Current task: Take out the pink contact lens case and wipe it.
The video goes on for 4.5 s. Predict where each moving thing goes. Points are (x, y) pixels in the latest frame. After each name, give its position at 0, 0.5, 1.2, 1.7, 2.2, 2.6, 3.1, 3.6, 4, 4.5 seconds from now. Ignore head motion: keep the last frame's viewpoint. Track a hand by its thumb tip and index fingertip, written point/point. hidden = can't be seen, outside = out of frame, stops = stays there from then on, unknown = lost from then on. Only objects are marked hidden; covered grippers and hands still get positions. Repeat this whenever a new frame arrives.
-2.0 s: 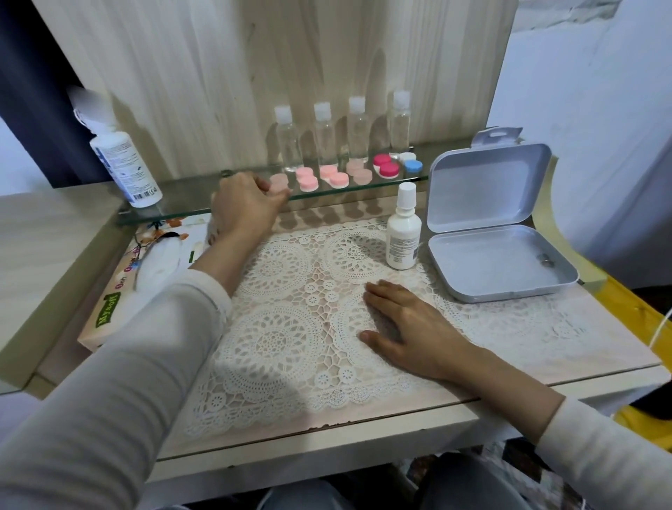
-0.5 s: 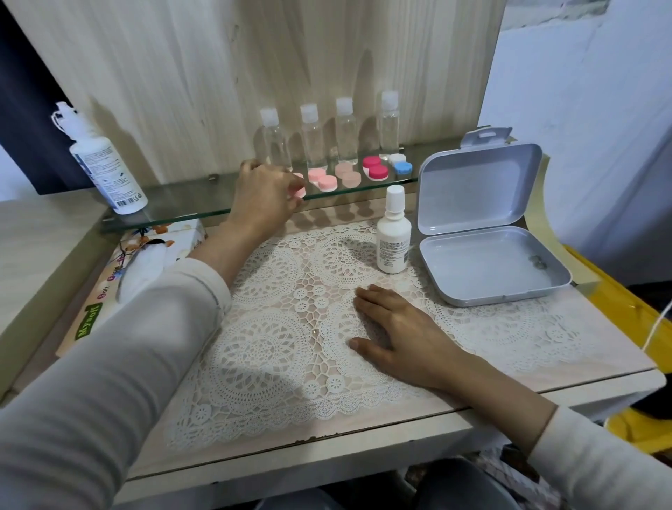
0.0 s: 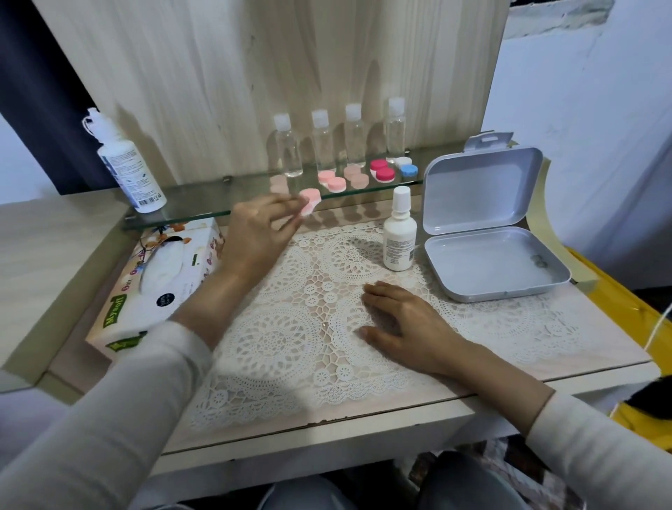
white contact lens case base: (309, 206) (328, 339) stops
pink lens case cap: (306, 208) (318, 345) (311, 346) (316, 345) (314, 341) (314, 344) (294, 335) (286, 354) stops
pink lens case cap: (311, 196) (334, 328) (337, 338) stops
left hand: (305, 217)/(301, 195) (314, 356)/(320, 332) (314, 354)/(318, 317) (325, 355)/(322, 331) (331, 354)/(325, 302) (313, 349)/(325, 315) (308, 339)/(308, 315) (329, 350)/(318, 329) stops
right hand: (354, 327)/(356, 288) (345, 325)/(338, 292) (331, 345)/(333, 323) (333, 340)/(329, 320) (334, 340)/(335, 322) (335, 339)/(332, 319) (334, 340)/(331, 320) (329, 348)/(335, 324) (329, 347)/(342, 326) (340, 346)/(325, 325)

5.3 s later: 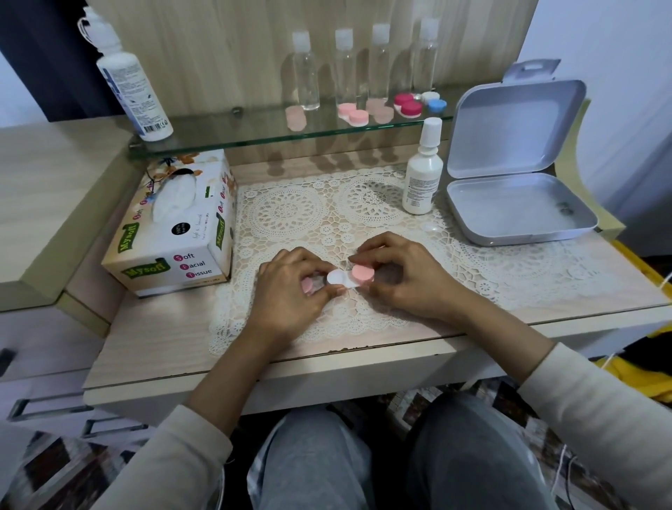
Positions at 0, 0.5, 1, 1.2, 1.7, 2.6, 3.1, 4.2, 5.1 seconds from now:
white contact lens case base: (349, 280) (349, 279) (348, 278) (351, 277) (350, 278) (470, 213) (497, 195) (501, 198) (372, 257)
pink lens case cap: (362, 272) (362, 273) (366, 266) (389, 261) (389, 270) stops
left hand: (347, 283)/(339, 265) (347, 283)/(339, 265) (347, 283)/(339, 265) (350, 283)/(342, 265) (353, 283)/(342, 266) (443, 249)/(433, 223) (453, 250)/(435, 230) (447, 253)/(437, 227) (306, 257)/(302, 260)
right hand: (352, 286)/(346, 259) (354, 277)/(346, 250) (368, 267)/(347, 251) (385, 261)/(378, 249) (355, 289)/(358, 261) (486, 214)/(487, 193) (520, 204)/(510, 187) (525, 198)/(514, 183) (382, 258)/(381, 246)

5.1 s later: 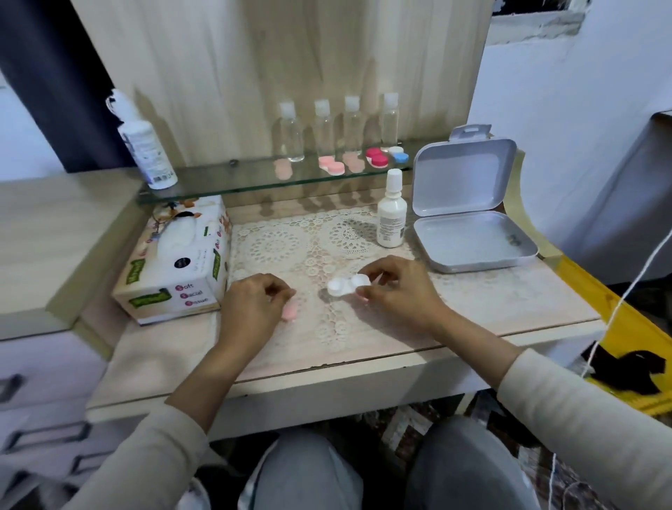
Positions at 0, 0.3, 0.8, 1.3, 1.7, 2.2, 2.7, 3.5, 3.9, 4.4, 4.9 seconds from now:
white contact lens case base: (349, 285) (332, 297) (331, 301) (331, 302) (331, 305) (331, 305) (331, 305) (331, 305) hidden hidden hidden
white facial tissue: (176, 238) (176, 238) (176, 238) (176, 238) (176, 238) (183, 230) (178, 225) (282, 243) (324, 266) (331, 280) (338, 284)
left hand: (291, 286)/(288, 289) (282, 296)/(284, 285) (288, 298)/(286, 284) (273, 286)/(274, 272) (177, 233)/(182, 230) (180, 240)/(184, 235) (169, 216)/(169, 213) (273, 235)/(276, 221) (306, 248)/(296, 232) (316, 291)/(315, 257) (329, 287)/(314, 280)
right hand: (356, 285)/(356, 275) (337, 294)/(339, 280) (337, 303)/(338, 285) (333, 285)/(332, 274) (297, 266)/(291, 261) (290, 274)/(292, 266) (289, 274)/(292, 265) (288, 235)/(287, 240) (328, 258)/(320, 249) (343, 279)/(336, 227) (339, 264)/(348, 263)

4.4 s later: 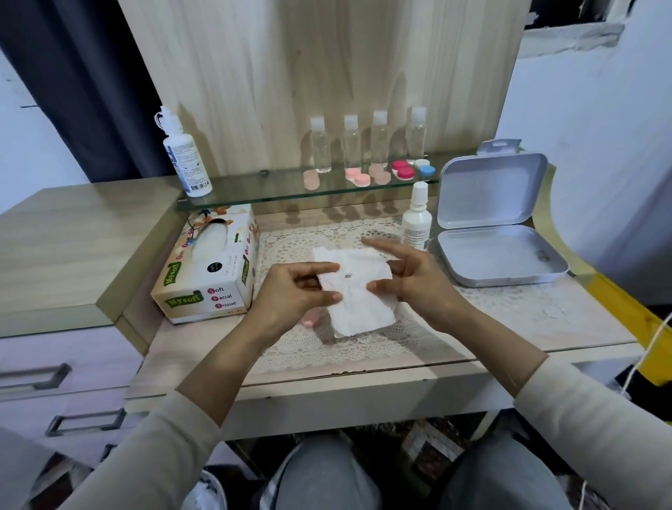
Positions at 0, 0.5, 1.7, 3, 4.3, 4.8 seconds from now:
white contact lens case base: hidden hidden (351, 313) (360, 298) stops
white facial tissue: (355, 289) (362, 294) (325, 289) (345, 295) (339, 300) (339, 300)
left hand: (340, 300)/(340, 267) (353, 296)/(339, 288) (314, 285)/(323, 268) (335, 302)/(343, 294) stops
right hand: (366, 289)/(361, 238) (363, 274)/(372, 273) (355, 300)/(358, 278) (362, 305)/(362, 294) (358, 305)/(362, 290) (357, 303)/(361, 291)

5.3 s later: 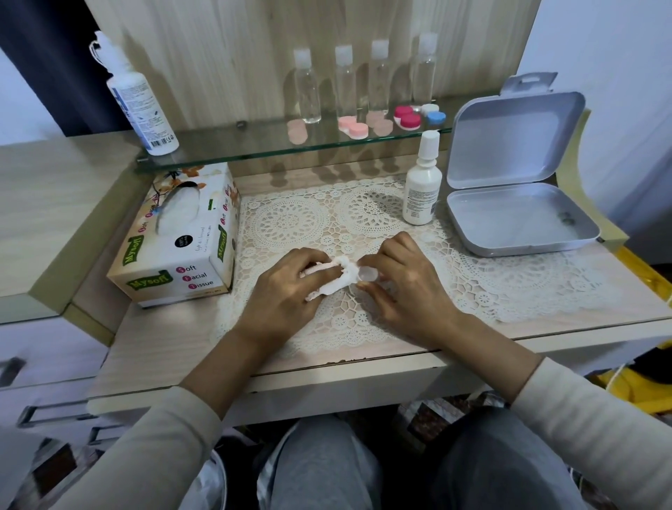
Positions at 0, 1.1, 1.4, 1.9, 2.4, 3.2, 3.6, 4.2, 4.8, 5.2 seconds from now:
white contact lens case base: (359, 274) (335, 273) (336, 273) (340, 269) (336, 273) (339, 275) stops
white facial tissue: (335, 277) (341, 258) (344, 261) (374, 254) (355, 271) (359, 273) (363, 277) (360, 269) stops
left hand: (332, 280)/(339, 263) (345, 270)/(351, 255) (351, 283)/(346, 256) (340, 283)/(335, 255) (341, 282)/(336, 261) (338, 286)/(333, 252) (340, 286)/(334, 255) stops
right hand: (356, 276)/(360, 264) (343, 281)/(350, 243) (355, 257)/(361, 251) (370, 252)/(378, 247) (356, 286)/(355, 270) (355, 283)/(361, 268) (359, 282)/(368, 272) (366, 272)/(362, 262) (363, 276)/(361, 267) (358, 282)/(361, 267)

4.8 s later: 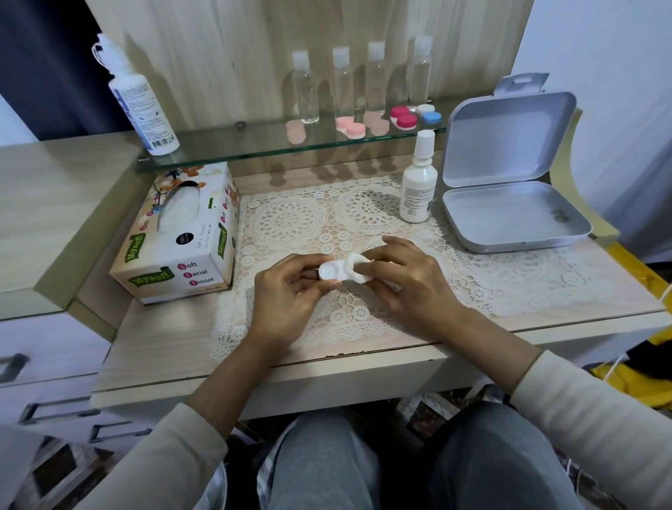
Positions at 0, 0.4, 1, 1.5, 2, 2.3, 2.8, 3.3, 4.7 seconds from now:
white contact lens case base: (339, 270) (341, 271) (338, 251) (339, 263) (346, 262) (350, 261) (356, 260) (368, 260) hidden
white facial tissue: (358, 267) (358, 266) (371, 240) (358, 261) (353, 273) (350, 272) (331, 256) (342, 276) (336, 274)
left hand: (338, 284)/(333, 256) (340, 283)/(334, 256) (332, 265)/(325, 234) (343, 264)/(340, 253) (348, 253)/(352, 261) (343, 251)/(350, 257) (318, 240)/(327, 244) (344, 256)/(340, 241) (337, 260)/(333, 254)
right hand: (360, 272)/(358, 263) (356, 278)/(359, 263) (377, 232)/(371, 224) (357, 249)/(355, 234) (355, 264)/(353, 245) (358, 263)/(354, 245) (369, 256)/(370, 241) (366, 260)/(362, 248) (360, 271)/(360, 237)

